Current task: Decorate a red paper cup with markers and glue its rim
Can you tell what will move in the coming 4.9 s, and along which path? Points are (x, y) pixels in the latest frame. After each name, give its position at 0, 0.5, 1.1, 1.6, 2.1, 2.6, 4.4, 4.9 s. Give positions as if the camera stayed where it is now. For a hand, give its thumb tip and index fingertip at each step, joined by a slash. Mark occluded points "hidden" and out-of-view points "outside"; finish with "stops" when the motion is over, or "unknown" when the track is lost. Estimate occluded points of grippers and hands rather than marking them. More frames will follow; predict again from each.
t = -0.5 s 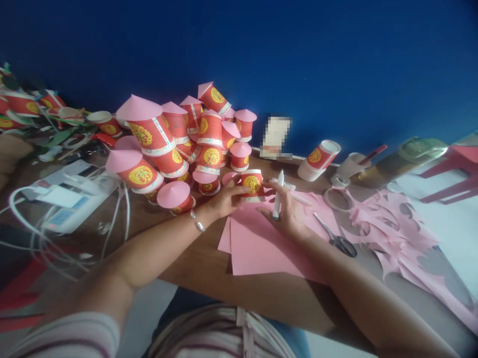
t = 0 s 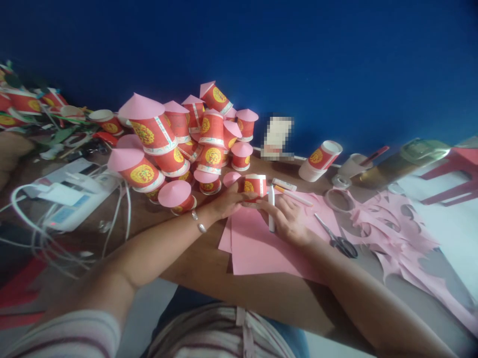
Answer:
white marker with green end: (271, 208) (290, 214) (278, 225) (273, 225) (276, 223) (280, 218) (274, 226) (273, 224)
left hand: (260, 195)/(259, 186) (260, 200)/(263, 191) (267, 208)/(264, 192) (268, 210)/(264, 190) (266, 207)/(261, 193) (263, 205)/(262, 200) (265, 211)/(258, 193) (269, 209)/(261, 192)
right hand: (267, 211)/(256, 200) (272, 204)/(264, 193) (267, 211)/(262, 211) (263, 211)/(259, 212) (269, 208)/(264, 211) (271, 205)/(268, 207) (265, 211)/(261, 212) (266, 210)/(263, 213)

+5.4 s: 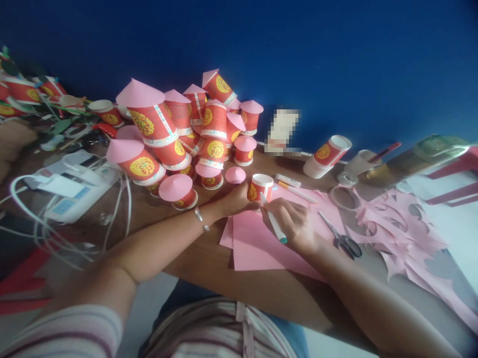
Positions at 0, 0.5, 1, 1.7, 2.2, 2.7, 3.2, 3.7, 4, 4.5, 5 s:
white marker with green end: (275, 225) (274, 223) (273, 224) (279, 218) (281, 216) (277, 224) (276, 222) (282, 217) (283, 213) (282, 223) (282, 219)
left hand: (273, 208)/(268, 185) (275, 207)/(270, 188) (273, 204)/(267, 193) (266, 199)/(264, 191) (266, 199)/(265, 188) (267, 203)/(266, 189) (269, 204)/(265, 185) (266, 201)/(263, 189) (266, 200)/(265, 188) (264, 202)/(265, 191) (267, 204)/(263, 190)
right hand: (267, 210)/(262, 211) (268, 209)/(265, 213) (265, 210)/(265, 215) (270, 203)/(269, 208) (275, 203)/(273, 209) (270, 210)/(265, 213) (269, 208)/(265, 212) (273, 202)/(272, 208) (275, 201)/(273, 206) (271, 206)/(269, 211) (271, 203)/(270, 208)

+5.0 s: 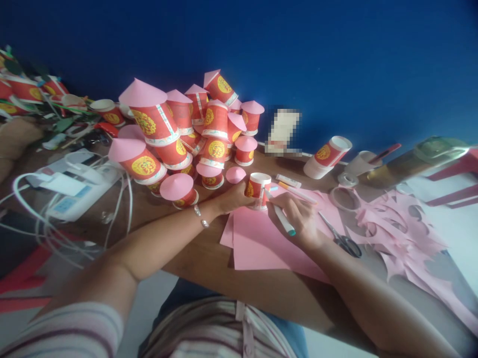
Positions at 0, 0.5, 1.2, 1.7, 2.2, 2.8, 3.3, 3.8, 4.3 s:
white marker with green end: (282, 219) (281, 220) (282, 221) (281, 220) (298, 201) (291, 195) (299, 194) (278, 220) (277, 224)
left hand: (267, 203)/(264, 190) (265, 203)/(263, 192) (266, 202)/(264, 192) (266, 202)/(265, 192) (272, 200)/(261, 180) (277, 207)/(271, 198) (274, 204)/(271, 188) (271, 202)/(263, 183) (269, 204)/(261, 185)
right hand: (272, 203)/(271, 208) (272, 204)/(271, 211) (272, 205)/(269, 210) (272, 205)/(269, 210) (277, 194)/(278, 195) (279, 190)/(279, 194) (288, 188)/(287, 193) (270, 210)/(263, 208) (268, 210)/(266, 214)

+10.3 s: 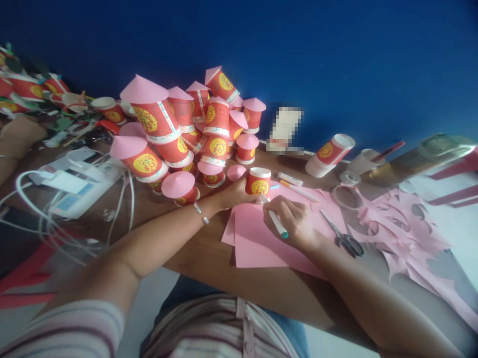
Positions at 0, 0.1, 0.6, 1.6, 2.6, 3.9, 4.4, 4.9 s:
white marker with green end: (276, 221) (276, 221) (275, 219) (276, 220) (291, 202) (279, 197) (290, 215) (284, 218)
right hand: (270, 208)/(266, 212) (269, 208)/(266, 212) (269, 208)/(264, 210) (270, 207)/(265, 209) (280, 198)/(275, 193) (272, 198)/(266, 189) (276, 204)/(267, 195) (272, 203)/(267, 201)

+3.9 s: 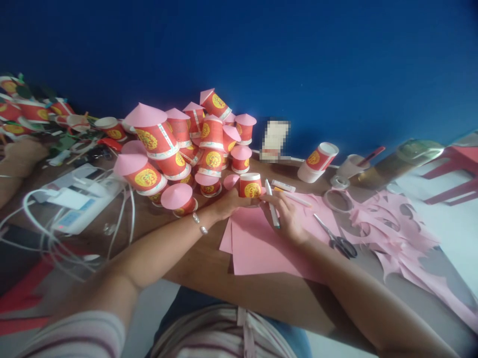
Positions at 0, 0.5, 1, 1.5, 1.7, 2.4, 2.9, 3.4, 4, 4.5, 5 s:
white marker with green end: (272, 204) (282, 220) (277, 224) (277, 224) (277, 224) (276, 221) (274, 223) stops
right hand: (266, 205)/(259, 196) (269, 210)/(259, 202) (266, 210)/(261, 208) (265, 210)/(261, 211) (265, 210)/(261, 211) (265, 209)/(262, 209) (264, 210)/(261, 213) (263, 212)/(261, 215) (264, 213)/(260, 214) (262, 214)/(257, 214) (265, 211)/(259, 211)

